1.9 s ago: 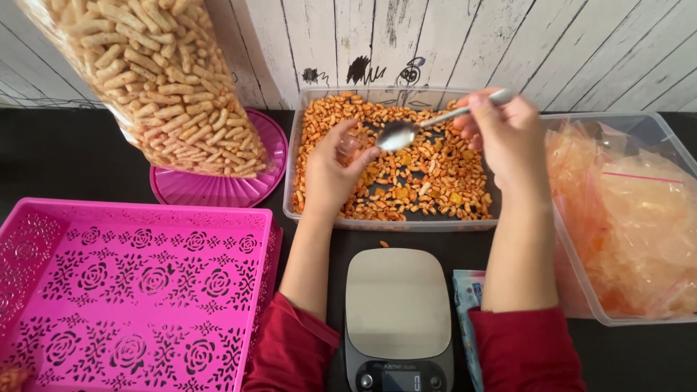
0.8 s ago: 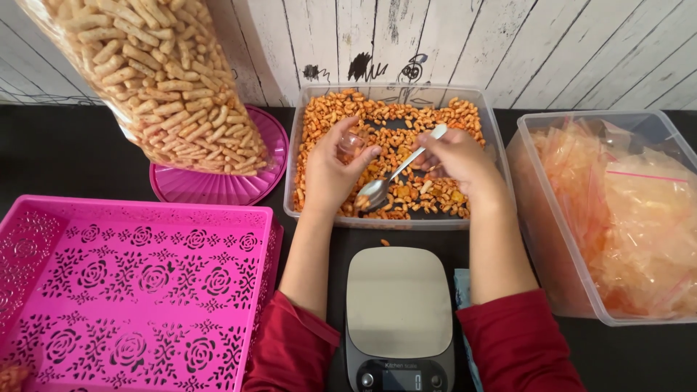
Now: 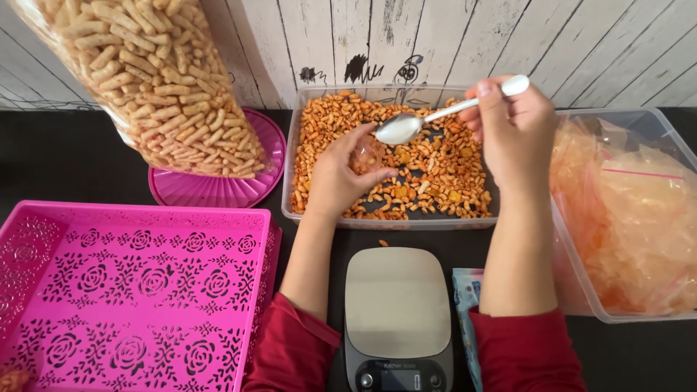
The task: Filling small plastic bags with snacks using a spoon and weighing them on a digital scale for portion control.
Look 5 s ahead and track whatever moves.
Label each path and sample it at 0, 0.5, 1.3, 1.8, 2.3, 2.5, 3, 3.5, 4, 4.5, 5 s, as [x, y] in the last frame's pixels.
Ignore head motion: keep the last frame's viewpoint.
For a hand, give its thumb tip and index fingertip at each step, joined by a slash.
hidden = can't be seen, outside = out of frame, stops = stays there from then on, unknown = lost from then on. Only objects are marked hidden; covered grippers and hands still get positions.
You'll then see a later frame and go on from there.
metal spoon: [446, 111] [414, 161] [439, 138] [438, 114] [415, 170] [419, 191] [425, 203] stops
small clear zip bag: [367, 156] [355, 152] [356, 151] [367, 155] [378, 175] [388, 190] [405, 285] [402, 315] [403, 315] [403, 315] [316, 382]
left hand: [397, 177]/[372, 123] [388, 161]/[365, 123] [389, 163]/[364, 124] [401, 166]/[374, 121] [371, 138]/[394, 128] [392, 161]/[398, 145] [427, 245]/[423, 232] [362, 270]/[356, 265] [364, 267]/[361, 267] [397, 284]/[393, 258] [293, 368]/[297, 360]
right hand: [484, 82]/[469, 96] [431, 138]/[427, 145] [465, 112]/[460, 120] [472, 87]/[460, 98] [432, 178]/[430, 169] [428, 223]/[424, 207] [419, 251]/[420, 242] [420, 289]/[415, 282] [464, 263]/[458, 251] [463, 263]/[459, 253] [467, 257]/[466, 243]

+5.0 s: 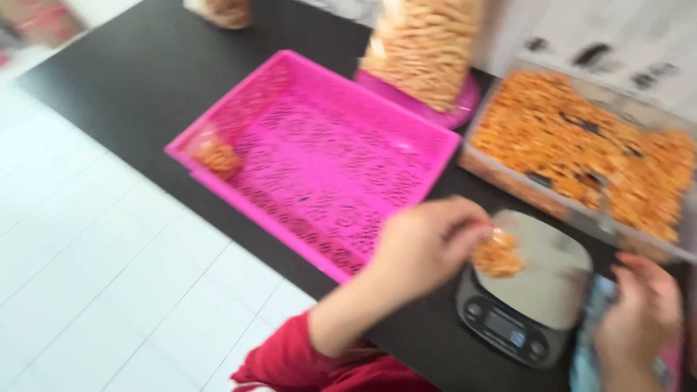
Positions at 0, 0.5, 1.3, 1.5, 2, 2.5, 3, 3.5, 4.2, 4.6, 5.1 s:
small clear zip bag: [495, 250] [227, 165] [224, 165] hidden hidden hidden hidden hidden hidden hidden hidden
left hand: [484, 230]/[487, 227] [222, 146]/[215, 160] [218, 142]/[217, 150] [285, 137]/[266, 119] [610, 134]/[596, 116] [533, 156]/[540, 152] [535, 161]/[542, 161] stops
right hand: [620, 272]/[628, 259] [623, 269]/[619, 256] [622, 267]/[624, 256] [618, 271]/[618, 259] [621, 271]/[621, 260] outside outside outside outside outside outside

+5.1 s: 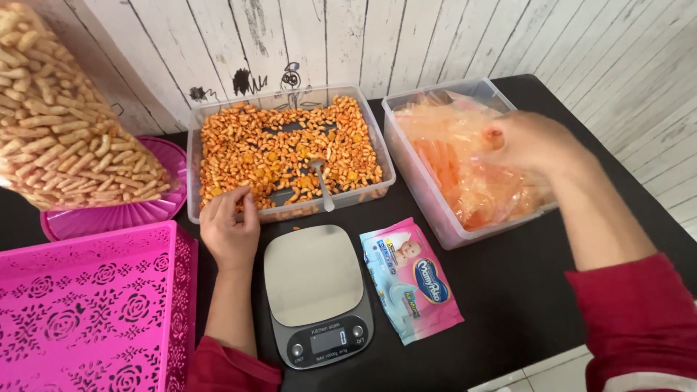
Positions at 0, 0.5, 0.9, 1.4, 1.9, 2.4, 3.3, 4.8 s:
metal spoon: [322, 184] [322, 184] [322, 184] [322, 184] [322, 184] [322, 184] [322, 184] [338, 96]
small clear zip bag: hidden hidden [493, 97] [275, 170] [260, 143] [267, 142] [266, 151] [217, 149]
left hand: [245, 194]/[247, 189] [245, 193]/[248, 191] [243, 189]/[241, 183] [273, 153]/[278, 146] [262, 146]/[254, 148] [267, 146]/[254, 130] [285, 162]/[267, 126] [237, 144]/[208, 128]
right hand: [474, 161]/[500, 156] [493, 127]/[490, 123] [494, 103]/[493, 91] [282, 154]/[275, 114] [281, 127]/[265, 129] [275, 131]/[263, 120] [274, 138]/[255, 139] [335, 105]/[340, 109]

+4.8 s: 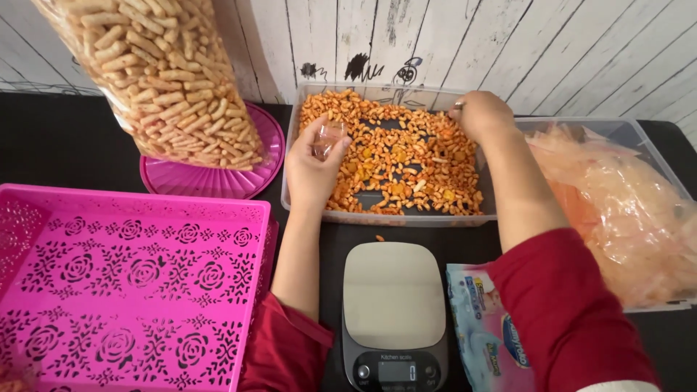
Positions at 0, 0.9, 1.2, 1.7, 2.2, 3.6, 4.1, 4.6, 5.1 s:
metal spoon: [457, 106] [396, 97] [376, 103] [384, 139] [391, 129] [456, 116] [402, 156] [444, 121] [403, 128]
small clear zip bag: [328, 139] [307, 138] [308, 140] [305, 138] [307, 136] [320, 136] [347, 145] [358, 153] [357, 149]
left hand: [350, 139]/[325, 115] [324, 134]/[302, 119] [326, 133]/[302, 118] [324, 132]/[300, 116] [324, 131]/[302, 117] [342, 135]/[315, 113] [373, 153]/[345, 119] [384, 169]/[357, 126] [385, 162]/[360, 123]
right hand: [453, 115]/[455, 120] [396, 97]/[394, 94] [374, 99]/[370, 97] [398, 132]/[394, 127] [405, 126]/[402, 124] [475, 89]/[464, 103] [408, 141]/[405, 144] [469, 97]/[459, 108] [414, 118]/[407, 123]

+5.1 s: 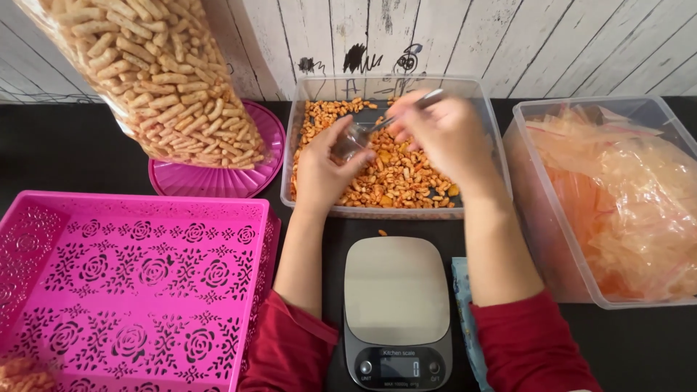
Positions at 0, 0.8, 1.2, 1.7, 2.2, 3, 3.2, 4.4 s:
metal spoon: [390, 120] [400, 141] [440, 105] [391, 122] [393, 134] [425, 115] [441, 99] [385, 140]
small clear zip bag: [350, 143] [339, 136] [350, 142] [353, 145] [331, 134] [338, 137] [351, 143] [336, 141]
left hand: [379, 155]/[351, 116] [365, 145]/[332, 112] [379, 157]/[345, 114] [382, 156]/[354, 114] [354, 137]/[325, 109] [367, 145]/[331, 110] [373, 155]/[346, 112] [357, 139]/[328, 109]
right hand: [400, 109]/[394, 114] [411, 121]/[407, 128] [469, 79]/[459, 93] [391, 112]/[391, 115] [402, 113]/[401, 120] [446, 93]/[438, 103] [466, 76]/[454, 85] [395, 124]/[390, 129]

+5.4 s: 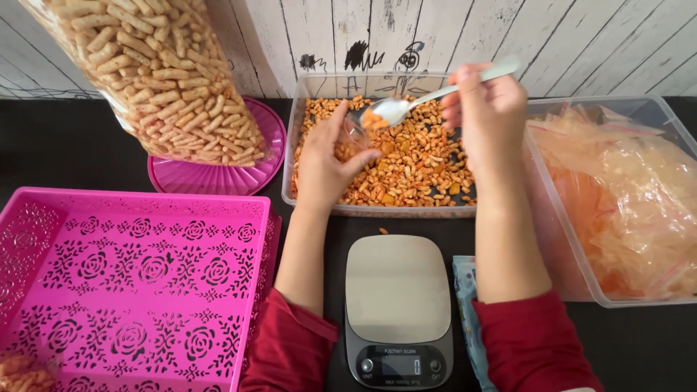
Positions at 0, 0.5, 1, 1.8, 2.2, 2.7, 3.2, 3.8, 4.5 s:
metal spoon: [436, 95] [443, 97] [416, 192] stops
small clear zip bag: [351, 139] [348, 149] [369, 163] [402, 293] [400, 286] [400, 286] [401, 287] [385, 232] [386, 154]
left hand: [380, 157]/[345, 102] [326, 118]/[336, 97] [358, 127]/[384, 120] [382, 262]/[375, 262] [330, 237]/[334, 232] [334, 237]/[339, 234] [368, 250]/[369, 239] [406, 232]/[394, 227] [405, 168]/[393, 122]
right hand: [463, 72]/[452, 78] [462, 79]/[456, 88] [408, 226]/[413, 194] [424, 273]/[423, 265] [452, 260]/[442, 241] [450, 261]/[442, 245] [434, 261]/[427, 246] [433, 218]/[432, 201] [397, 144]/[381, 130]

